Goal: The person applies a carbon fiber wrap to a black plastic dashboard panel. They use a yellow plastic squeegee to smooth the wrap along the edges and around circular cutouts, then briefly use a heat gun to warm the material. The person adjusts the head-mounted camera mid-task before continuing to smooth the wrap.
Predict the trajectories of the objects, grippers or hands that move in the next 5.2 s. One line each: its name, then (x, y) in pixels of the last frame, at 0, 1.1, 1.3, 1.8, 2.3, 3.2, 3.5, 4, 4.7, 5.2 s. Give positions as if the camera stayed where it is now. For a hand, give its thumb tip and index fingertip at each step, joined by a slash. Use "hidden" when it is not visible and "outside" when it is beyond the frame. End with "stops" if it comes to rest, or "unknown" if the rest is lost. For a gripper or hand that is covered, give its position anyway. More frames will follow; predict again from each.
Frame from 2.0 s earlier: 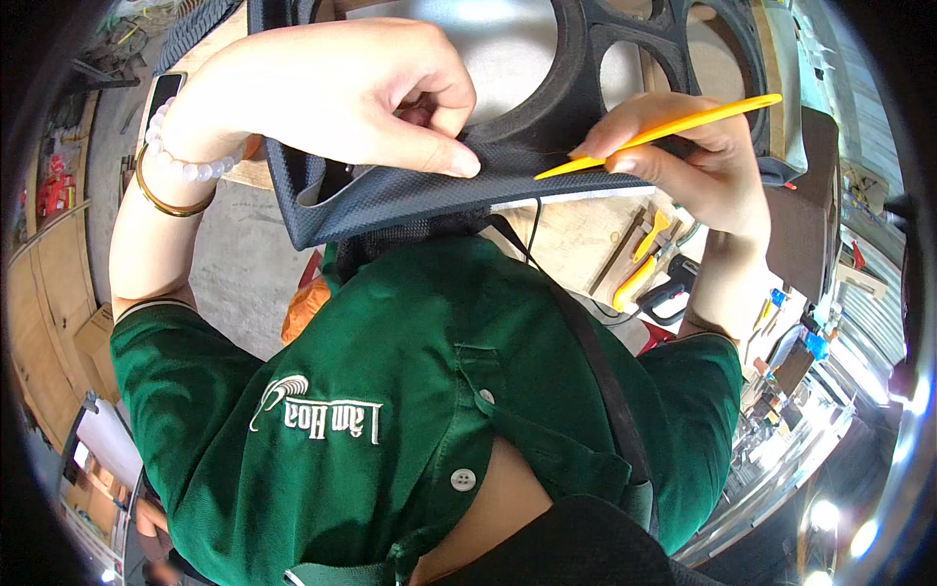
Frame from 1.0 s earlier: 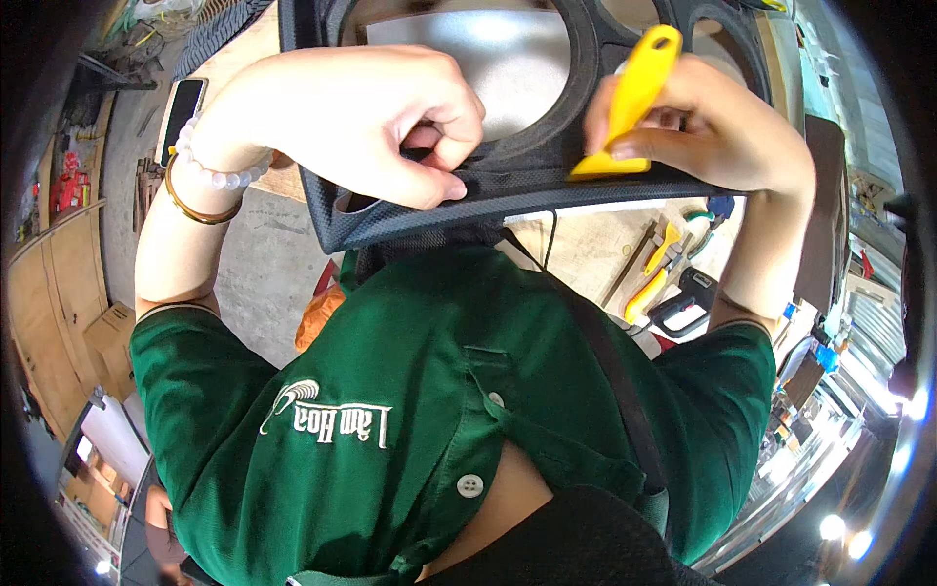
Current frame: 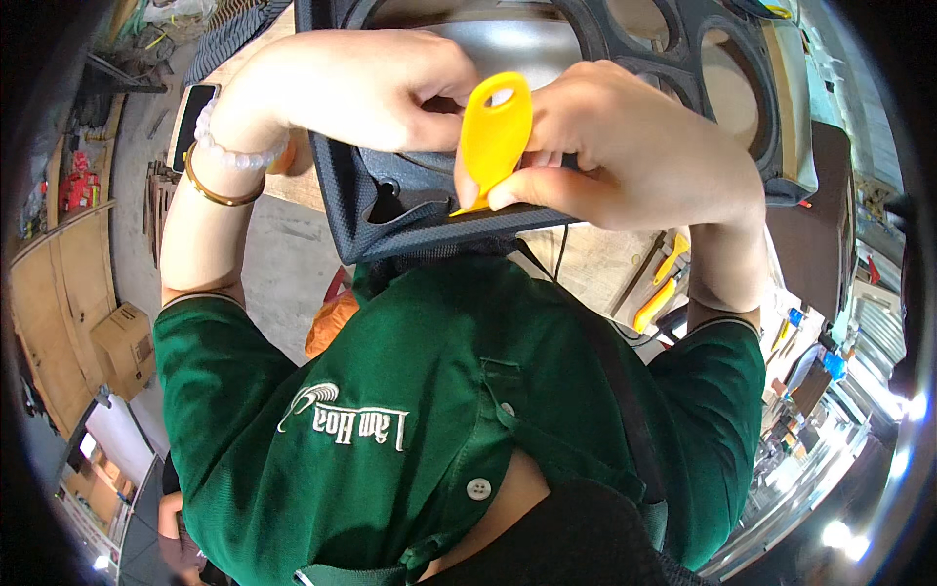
black box-shaped panel with circular cutouts: (534, 95) (570, 105) (571, 122) (576, 171) (595, 192) (560, 166) (549, 144) (531, 139) (548, 146) (556, 154)
yellow plastic squeegee: (492, 144) (803, 119) (817, 160) (721, 297) (589, 358) (641, 354) (617, 323) (623, 340) (626, 321) (636, 294)
left hand: (456, 139)/(433, 135) (493, 49)/(458, 60) (556, 103)/(499, 118) (567, 285)/(580, 256) (579, 290)/(580, 270) (557, 269)/(558, 247) (571, 269)/(569, 248) (616, 272)/(600, 251) (618, 282)/(600, 262) (596, 292)/(588, 271)
right hand: (523, 183)/(500, 172) (777, 92)/(778, 79) (793, 116)/(798, 107) (717, 279)/(712, 265) (579, 310)/(607, 317) (600, 311)/(622, 300) (516, 272)/(628, 287) (558, 278)/(651, 295) (565, 269)/(659, 274) (565, 253)/(665, 274)

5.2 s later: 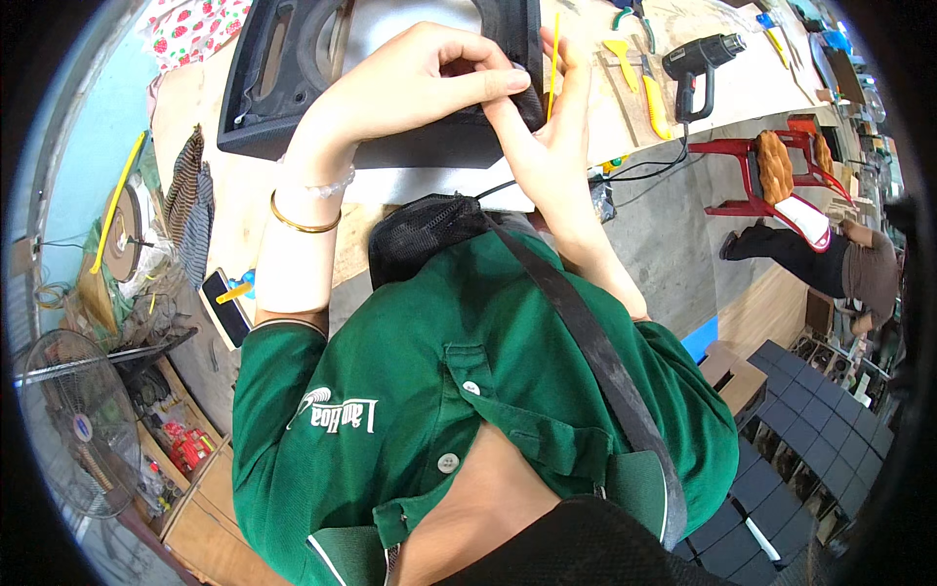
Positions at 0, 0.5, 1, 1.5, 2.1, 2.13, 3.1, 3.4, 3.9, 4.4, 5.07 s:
black box-shaped panel with circular cutouts: (388, 59) (391, 50) (385, 54) (387, 56) (387, 58) (387, 58) (403, 129) (406, 129) (407, 120) (429, 121) (429, 121)
yellow plastic squeegee: (553, 67) (557, 72) (567, 79) (568, 79) (566, 80) (566, 80) (570, 83) (598, 116) (589, 175) (581, 124) (581, 124)
left hand: (512, 90)/(506, 92) (514, 91)/(507, 95) (506, 85)/(497, 93) (504, 82)/(499, 92) (505, 81)/(497, 92) (505, 81)/(497, 92) (518, 68)/(495, 90) (518, 62)/(507, 83) (490, 40)/(496, 61) (393, 239)/(390, 263) (425, 290)/(409, 256)
right hand: (474, 98)/(554, 38) (487, 96)/(547, 36) (478, 103)/(540, 39) (477, 102)/(541, 39) (478, 103)/(539, 41) (477, 103)/(538, 41) (491, 100)/(547, 42) (533, 124)/(559, 90) (588, 191)/(595, 175) (566, 207)/(571, 189) (588, 252)/(581, 252)

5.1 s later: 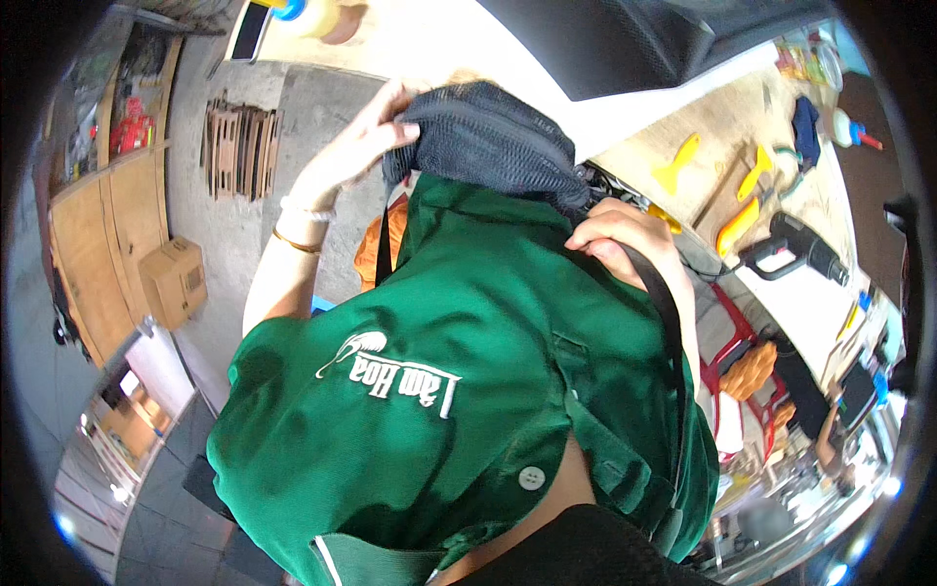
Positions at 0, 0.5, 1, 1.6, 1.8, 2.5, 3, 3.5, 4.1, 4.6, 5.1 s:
left hand: (417, 128)/(436, 93) (380, 115)/(401, 132) unknown
right hand: (585, 242)/(578, 235) (505, 202)/(494, 216) (504, 148)/(478, 159) (523, 123)/(466, 138) (749, 164)/(707, 171) (798, 447)/(787, 439) (744, 404)/(804, 338) (636, 327)/(666, 226) (614, 272)/(674, 230) (617, 295)/(665, 252) (661, 294)/(683, 252)

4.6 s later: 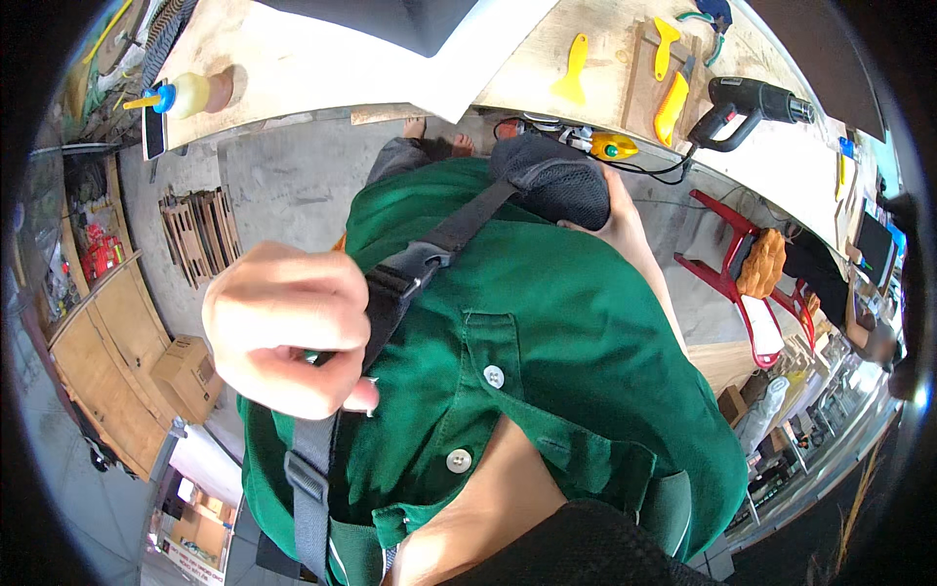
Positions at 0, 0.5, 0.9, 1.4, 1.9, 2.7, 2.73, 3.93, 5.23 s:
left hand: (372, 394)/(331, 356) (321, 480)/(322, 481) (345, 488)/(339, 481) (368, 216)/(373, 204) (337, 253)/(334, 240) (329, 153)/(332, 154) (318, 143)/(323, 147) (42, 320)/(49, 301) (373, 119)/(371, 120)
right hand: (563, 226)/(596, 162) (605, 204)/(614, 152) (566, 210)/(553, 159) (594, 230)/(575, 188) (572, 293)/(557, 256) (477, 154)/(462, 147) (459, 172)/(443, 156) (332, 134)/(338, 117) (491, 144)/(495, 151)

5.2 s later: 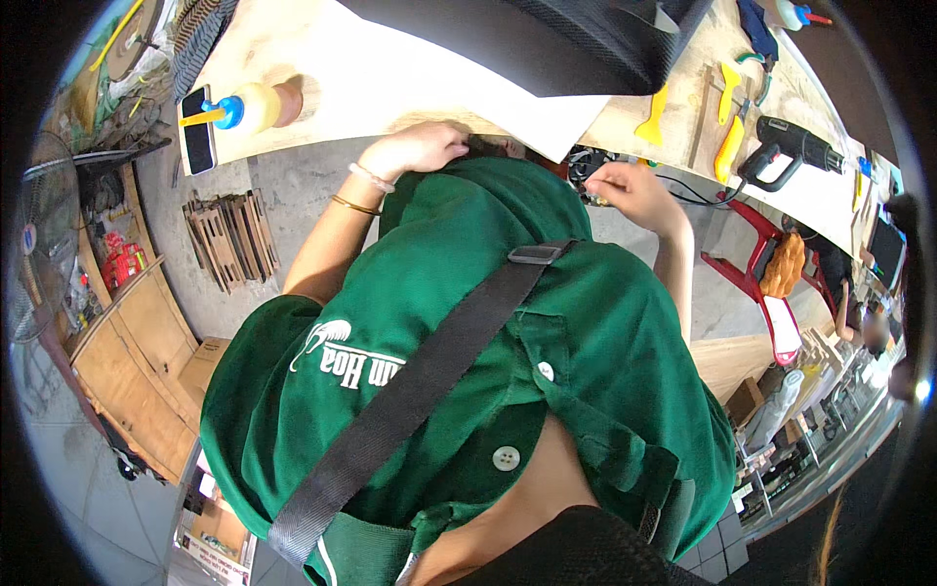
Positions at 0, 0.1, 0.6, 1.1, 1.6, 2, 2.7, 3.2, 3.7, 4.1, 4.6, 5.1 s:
black box-shaped panel with circular cutouts: (549, 37) (549, 37) (549, 37) (549, 37) outside outside outside outside outside outside outside outside
left hand: (476, 151)/(468, 148) (463, 161)/(451, 160) (465, 160)/(475, 156) outside outside outside outside (643, 78)/(629, 40) (640, 76)/(632, 39) (610, 48)/(604, 23) (636, 10)/(630, 9) unknown
right hand: (591, 186)/(589, 190) (569, 187)/(571, 187) (582, 161)/(578, 167) (698, 69)/(675, 67) (623, 236)/(619, 230) (611, 292)/(597, 282) (660, 185)/(663, 185) (675, 81)/(687, 62) (666, 95)/(662, 24) (647, 69)/outside (733, 97)/(779, 85) (772, 147)/(764, 144)

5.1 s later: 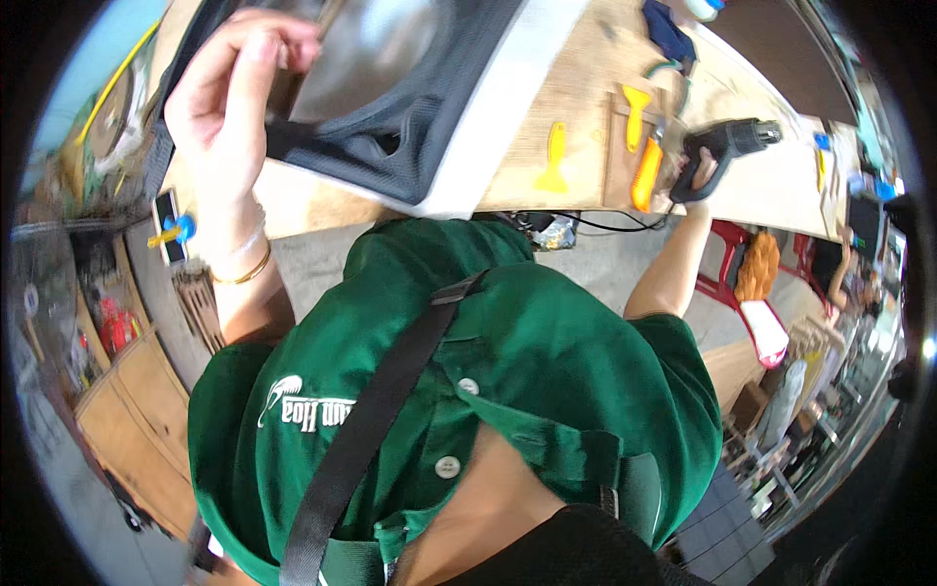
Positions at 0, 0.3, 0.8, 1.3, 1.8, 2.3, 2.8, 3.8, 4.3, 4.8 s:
black box-shaped panel with circular cutouts: (351, 73) (362, 117) (346, 119) (333, 106) (345, 90) (337, 86) (336, 84) (335, 91) (344, 74) (331, 89)
black heat gun: (723, 146) (824, 152) (750, 163) (715, 286) (735, 253) (686, 273) (692, 220) (713, 151) (712, 146) (705, 154)
left hand: (255, 40)/(296, 30) (164, 98)/(166, 61) (182, 100)/(199, 67) (188, 87)/(201, 69) (177, 100)/(195, 69) (176, 99)/(193, 70) (176, 99)/(196, 68) (175, 96)/(194, 63) (361, 158)/(359, 129) (395, 160)/(385, 140)
right hand: (705, 153)/(698, 152) (773, 163)/(767, 164) (474, 174)/(493, 146) (505, 199)/(530, 163) (631, 240)/(649, 217) (447, 172)/(466, 136) (333, 143)/(330, 110) (689, 168)/(683, 165) (685, 163)/(681, 164) (750, 150)/(759, 150)

